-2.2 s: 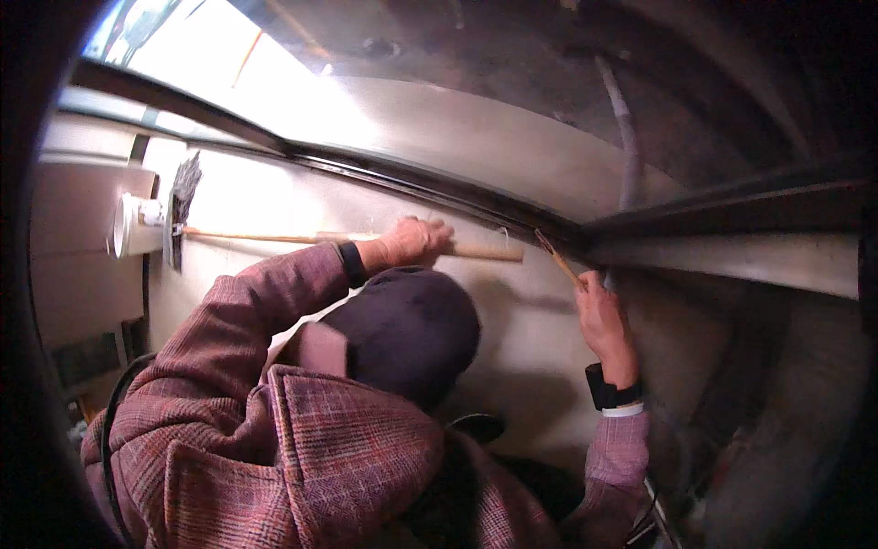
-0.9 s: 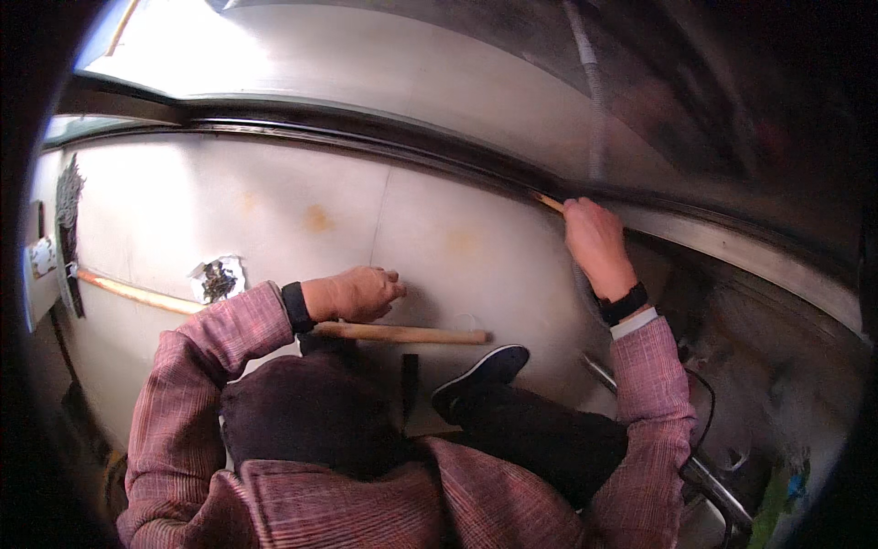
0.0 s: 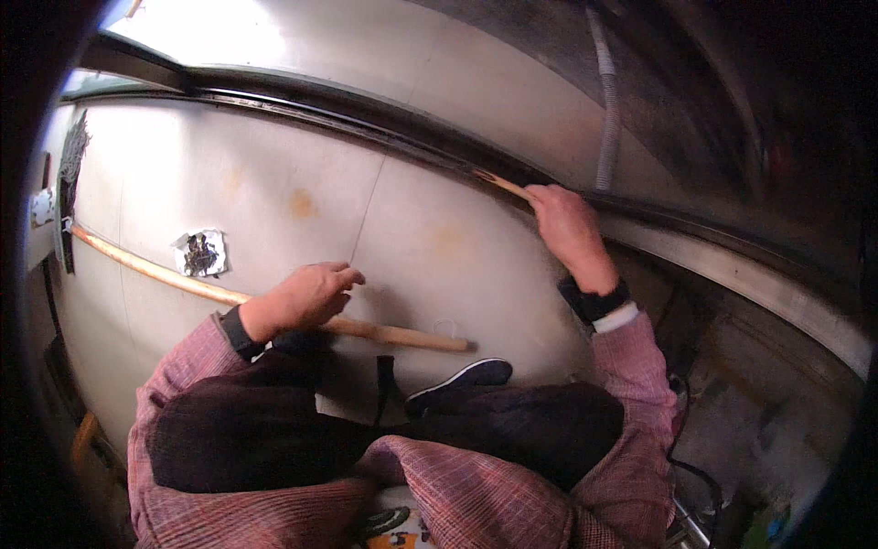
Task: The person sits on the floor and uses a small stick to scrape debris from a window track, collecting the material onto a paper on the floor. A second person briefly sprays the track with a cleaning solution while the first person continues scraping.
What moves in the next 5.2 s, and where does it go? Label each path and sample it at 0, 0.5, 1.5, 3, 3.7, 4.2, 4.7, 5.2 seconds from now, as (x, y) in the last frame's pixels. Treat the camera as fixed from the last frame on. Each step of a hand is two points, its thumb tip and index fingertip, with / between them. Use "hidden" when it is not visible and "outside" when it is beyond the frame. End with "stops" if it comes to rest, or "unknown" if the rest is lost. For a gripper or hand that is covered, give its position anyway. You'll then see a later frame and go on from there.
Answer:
small bamboo scraping stick: (512, 188) (510, 196) (516, 178) (387, 121) (285, 95) (243, 87) stops
left hand: (346, 299)/(359, 285) (338, 295)/(350, 281) (360, 300)/(372, 289) (362, 301)/(374, 286) (377, 291)/(392, 275) (375, 288)/(389, 265) (370, 291)/(390, 259) (368, 286)/(380, 261)
right hand: (531, 198)/(529, 191) (529, 211)/(527, 199) (533, 187)/(531, 178) (407, 127)/(415, 126) (295, 99)/(308, 102) (249, 88)/(262, 95) stops

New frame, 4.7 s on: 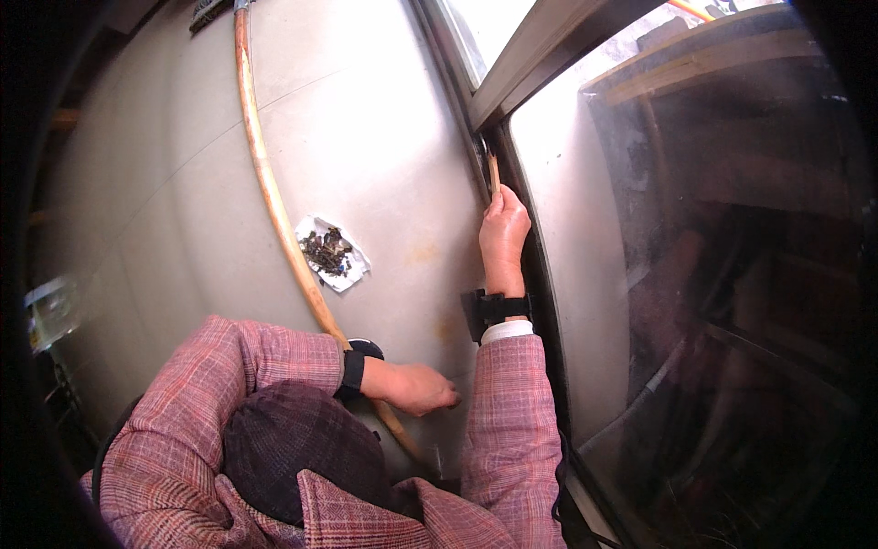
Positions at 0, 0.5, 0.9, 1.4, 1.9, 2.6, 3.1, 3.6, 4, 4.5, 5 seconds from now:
small bamboo scraping stick: (495, 177) (497, 174) (497, 172) (500, 179) (450, 214) (372, 263) (390, 279) (393, 292) (529, 267) (499, 180) (497, 163)
left hand: (422, 409)/(451, 402) (425, 406)/(445, 398) (426, 403)/(444, 396) (430, 402)/(446, 396) (424, 405)/(445, 397) (389, 401)/(406, 400) (376, 389)/(392, 386) (359, 358)/(373, 349) (445, 359)/(460, 353) (416, 335)/(431, 329) (310, 339)/(320, 333)
right hand: (496, 191)/(493, 194) (499, 186)/(495, 193) (499, 188)/(496, 188) (500, 202)/(502, 192) (464, 248)/(463, 230) (399, 300)/(393, 273) (417, 315)/(415, 293) (429, 314)/(421, 297) (535, 302)/(543, 276) (509, 204)/(509, 191) (502, 181)/(502, 164)

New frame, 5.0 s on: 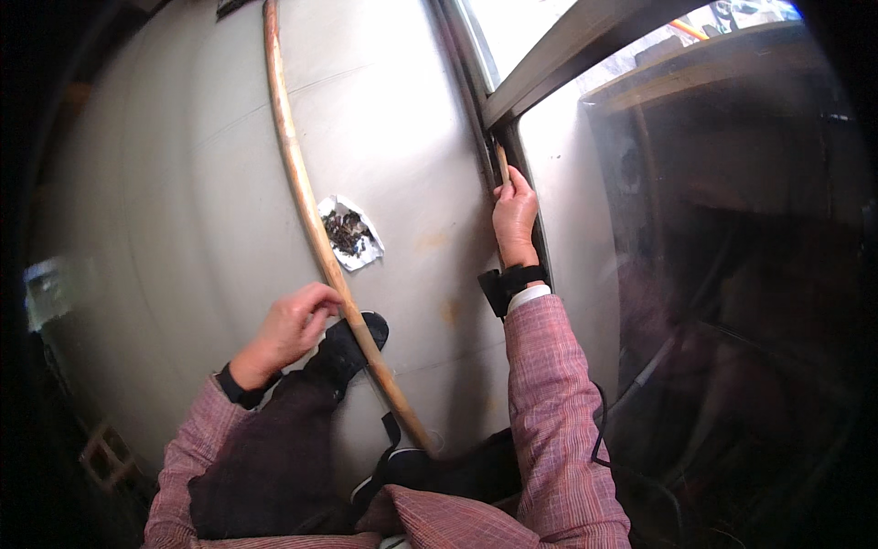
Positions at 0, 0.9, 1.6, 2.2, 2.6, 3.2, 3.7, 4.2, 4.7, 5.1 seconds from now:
small bamboo scraping stick: (503, 165) (509, 174) (499, 164) (501, 175) (506, 173) (518, 182) (500, 161) (500, 162) (500, 159) (492, 136)
left hand: (325, 308)/(335, 303) (295, 360)/(303, 352) (291, 359)/(302, 352) unknown
right hand: (507, 181)/(507, 166) (515, 187)/(510, 184) (506, 181)/(506, 167) (509, 192)/(507, 176) (512, 181)/(510, 175) (525, 199)/(521, 188) (506, 173)/(498, 162) (506, 177)/(498, 165) (507, 173)/(499, 162) (499, 149)/(494, 140)

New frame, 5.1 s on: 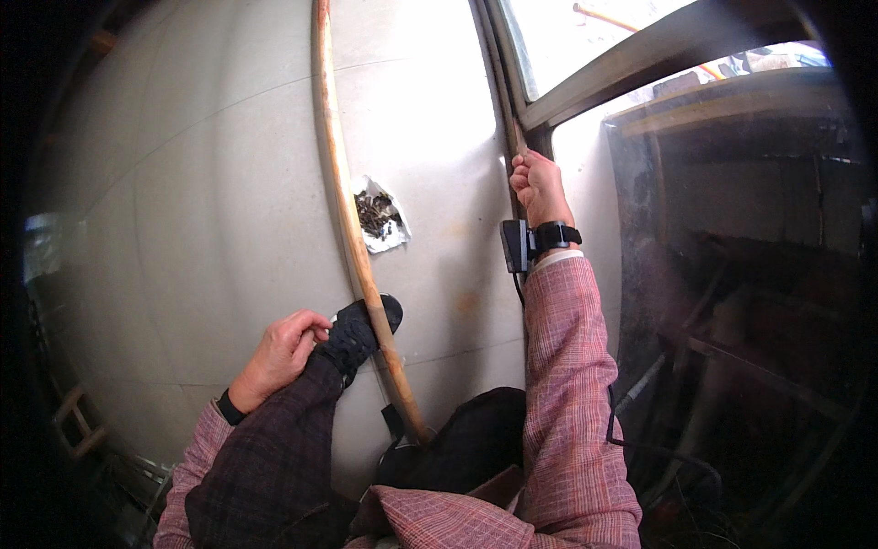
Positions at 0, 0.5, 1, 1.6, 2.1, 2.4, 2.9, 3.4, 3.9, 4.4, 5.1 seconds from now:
small bamboo scraping stick: (520, 143) (523, 130) (453, 213) (428, 243) (455, 228) (535, 128) (517, 112) (536, 141) (539, 154) (539, 223) (544, 253)
right hand: (526, 155)/(521, 147) (527, 143)/(524, 134) (473, 237)/(464, 218) (465, 274)/(454, 254) (481, 259)/(476, 234) (546, 154)/(544, 140) (521, 119)/(521, 130) (551, 150)/(543, 149) (557, 168)/(533, 151) (555, 236)/(546, 230) (559, 253)/(551, 244)

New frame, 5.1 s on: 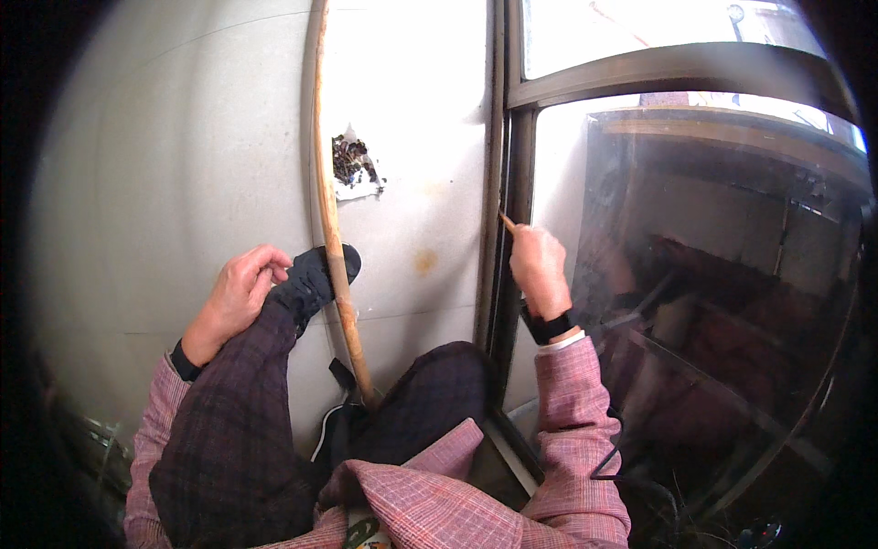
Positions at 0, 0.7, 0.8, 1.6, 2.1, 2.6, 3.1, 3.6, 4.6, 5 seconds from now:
small bamboo scraping stick: (509, 224) (517, 175) (531, 133) (524, 149) (521, 226) (513, 262) (504, 191) (519, 195) (503, 245) (498, 307)
left hand: (266, 269)/(281, 265) (268, 272)/(283, 267) (268, 273)/(284, 268) (267, 268)/(283, 262) (266, 271)/(281, 264) (269, 271)/(286, 266) (268, 271)/(283, 265) (270, 269)/(286, 264) (284, 269)/(302, 266) (338, 234)/(355, 236)
right hand: (524, 226)/(516, 216) (535, 187)/(525, 169) (534, 150)/(528, 137) (531, 169)/(522, 151) (536, 251)/(521, 222) (532, 274)/(515, 250) (509, 214)/(512, 203) (523, 216)/(520, 200) (508, 272)/(513, 252) (505, 340)/(509, 312)

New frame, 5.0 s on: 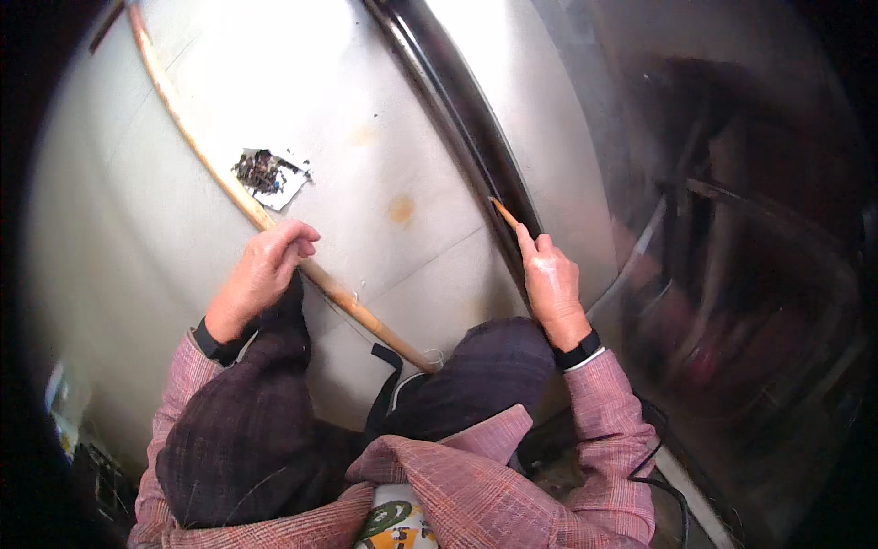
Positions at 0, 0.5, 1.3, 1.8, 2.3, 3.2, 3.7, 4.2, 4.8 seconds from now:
small bamboo scraping stick: (509, 218) (511, 231) (545, 310) (521, 254) (510, 229) (482, 187) (469, 157) (397, 160) (319, 190)
left hand: (291, 248)/(307, 238) (339, 227)/(362, 224) (348, 300)/(363, 297) (350, 287)/(369, 285) (358, 283)/(380, 283) (357, 282)/(380, 280) (351, 284)/(375, 281) (336, 318)/(354, 316) (320, 312)/(339, 305)
right hand: (534, 251)/(523, 219) (531, 272)/(527, 241) (554, 324)/(554, 315) (533, 277)/(531, 268) (523, 251)/(520, 247) (493, 205)/(485, 200) (482, 174)/(472, 170) (421, 185)/(407, 179) (352, 212)/(346, 200)

